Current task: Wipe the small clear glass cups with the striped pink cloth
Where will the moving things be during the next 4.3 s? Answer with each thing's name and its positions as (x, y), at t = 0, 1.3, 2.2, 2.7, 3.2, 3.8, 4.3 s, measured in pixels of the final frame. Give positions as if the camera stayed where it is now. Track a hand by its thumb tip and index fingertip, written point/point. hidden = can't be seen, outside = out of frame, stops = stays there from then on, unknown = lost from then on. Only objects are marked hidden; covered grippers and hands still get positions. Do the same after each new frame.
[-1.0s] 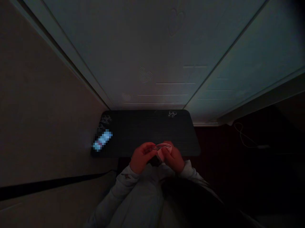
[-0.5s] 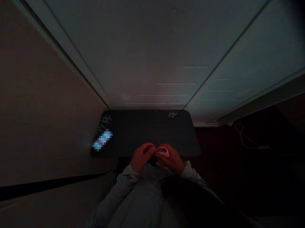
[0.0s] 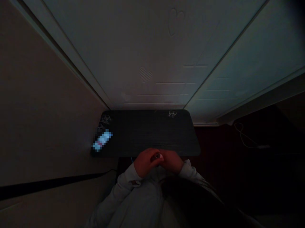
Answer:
striped pink cloth: (161, 158) hidden (163, 153) (162, 157) (161, 159) (159, 152) (166, 150)
small clear glass cup: (157, 156) (161, 151) (160, 153) (158, 159) (156, 158) (152, 146) (153, 147)
left hand: (163, 160)/(162, 155) (162, 159)/(164, 152) (158, 156)/(160, 149) (162, 163)/(161, 155) (161, 162)/(160, 155) (152, 149)/(149, 143) (149, 146)/(147, 142)

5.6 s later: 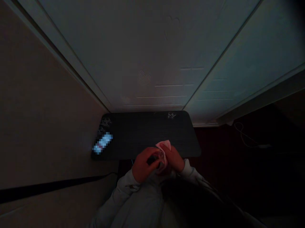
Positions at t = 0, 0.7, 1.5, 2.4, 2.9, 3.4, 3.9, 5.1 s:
small clear glass cup: (160, 157) (157, 148) (155, 148) (154, 143) (156, 147) (156, 150) (161, 155) (160, 155)
left hand: (160, 161)/(161, 152) (156, 152)/(154, 144) (150, 146)/(152, 143) (157, 152)/(151, 139) (159, 158)/(153, 140) (165, 165)/(164, 144) (159, 155)/(159, 154) (159, 159)/(157, 151)
right hand: (160, 144)/(158, 151) (163, 144)/(160, 146) (163, 156)/(162, 150) (163, 149)/(161, 148) (165, 143)/(160, 146) (163, 147)/(159, 147) (167, 141)/(165, 148) (166, 143)/(164, 151)

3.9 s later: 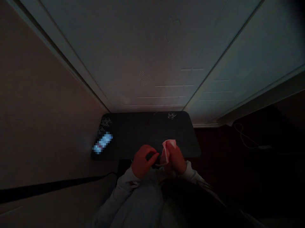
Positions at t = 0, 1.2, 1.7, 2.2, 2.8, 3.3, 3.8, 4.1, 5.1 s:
striped pink cloth: (167, 152) (165, 156) (166, 158) (164, 161) (163, 161) (163, 157) (161, 156) stops
small clear glass cup: (161, 156) (160, 155) (159, 152) (157, 152) (157, 152) (156, 150) (154, 148) (154, 147) (159, 152)
left hand: (159, 155)/(159, 154) (159, 159)/(157, 151) (157, 156)/(155, 149) (154, 154)/(154, 147) (153, 155)/(153, 146) (154, 153)/(153, 145) (151, 149)/(151, 144) (152, 149)/(152, 144) (154, 153)/(156, 155)
right hand: (167, 141)/(165, 148) (166, 144)/(164, 151) (170, 142)/(163, 148) (163, 155)/(159, 154) (161, 154)/(161, 155) (163, 152)/(158, 149) (167, 153)/(161, 148) (165, 151)/(161, 148) (156, 156)/(157, 153)

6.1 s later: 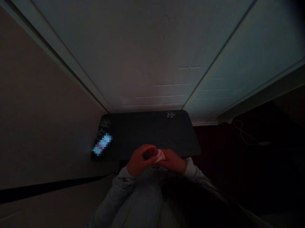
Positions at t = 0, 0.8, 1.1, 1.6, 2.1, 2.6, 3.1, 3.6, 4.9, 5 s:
striped pink cloth: (160, 156) (157, 152) (158, 153) (158, 153) (160, 160) (160, 161) (161, 163) (162, 165) (161, 155) (164, 154)
small clear glass cup: (154, 153) (151, 150) (153, 150) (152, 148) (151, 150) (152, 149) (156, 150) (157, 153) (160, 145) (162, 145)
left hand: (157, 158)/(157, 148) (154, 153)/(151, 146) (156, 153)/(152, 146) (154, 151)/(150, 145) (148, 147)/(149, 144) (149, 146)/(149, 142) (156, 155)/(157, 147) (157, 160)/(157, 150) (161, 159)/(160, 149) (160, 157)/(161, 148)
right hand: (154, 163)/(151, 158) (154, 155)/(152, 149) (155, 153)/(153, 152) (159, 150)/(156, 142) (158, 157)/(156, 152) (163, 148)/(156, 149) (160, 152)/(157, 157) (159, 156)/(156, 159) (161, 151)/(161, 143) (164, 149)/(164, 141)

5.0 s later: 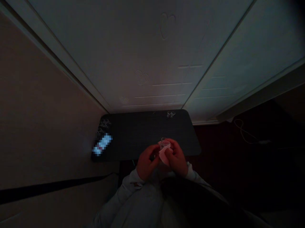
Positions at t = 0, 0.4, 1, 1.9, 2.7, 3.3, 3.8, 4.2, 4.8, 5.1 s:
striped pink cloth: (164, 153) (167, 157) (166, 156) (162, 158) (161, 156) (161, 159) (166, 153) (162, 154) (167, 151) (167, 150)
small clear glass cup: (162, 144) (163, 146) (161, 151) (157, 150) (157, 154) (157, 154) (161, 149) (160, 146) (162, 147) (162, 148)
left hand: (161, 156)/(161, 147) (161, 157)/(164, 147) (159, 158)/(160, 148) (156, 152)/(156, 144) (160, 157)/(160, 148) (161, 157)/(159, 151) (160, 152)/(158, 148) (154, 147)/(154, 146) (163, 157)/(163, 150) (165, 159)/(166, 152)
right hand: (164, 148)/(164, 140) (169, 144)/(169, 139) (168, 145)/(167, 141) (166, 142)/(159, 146) (158, 146)/(159, 149) (159, 145)/(159, 150) (167, 138)/(162, 147) (170, 138)/(161, 142) (174, 143)/(162, 140) (168, 145)/(161, 142)

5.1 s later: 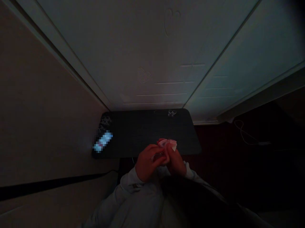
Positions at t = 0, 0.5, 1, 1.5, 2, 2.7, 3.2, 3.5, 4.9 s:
striped pink cloth: (167, 149) (166, 151) (167, 152) (166, 153) (165, 149) (162, 151) (161, 154) (159, 152) (157, 156)
small clear glass cup: (162, 147) (163, 147) (163, 147) (162, 147) (160, 148) (158, 149) (157, 152) (154, 152) (147, 145)
left hand: (165, 158)/(166, 150) (162, 160)/(166, 154) (163, 160)/(165, 154) (163, 160)/(165, 151) (157, 155)/(159, 148) (156, 152)/(159, 146) (162, 159)/(162, 145) (159, 157)/(159, 146) (147, 147)/(140, 141)
right hand: (168, 144)/(161, 141) (168, 145)/(162, 143) (180, 137)/(162, 139) (174, 139)/(162, 140) (166, 144)/(163, 143) (155, 154)/(153, 148) (154, 157)/(150, 151) (155, 157)/(149, 149) (161, 144)/(150, 146)

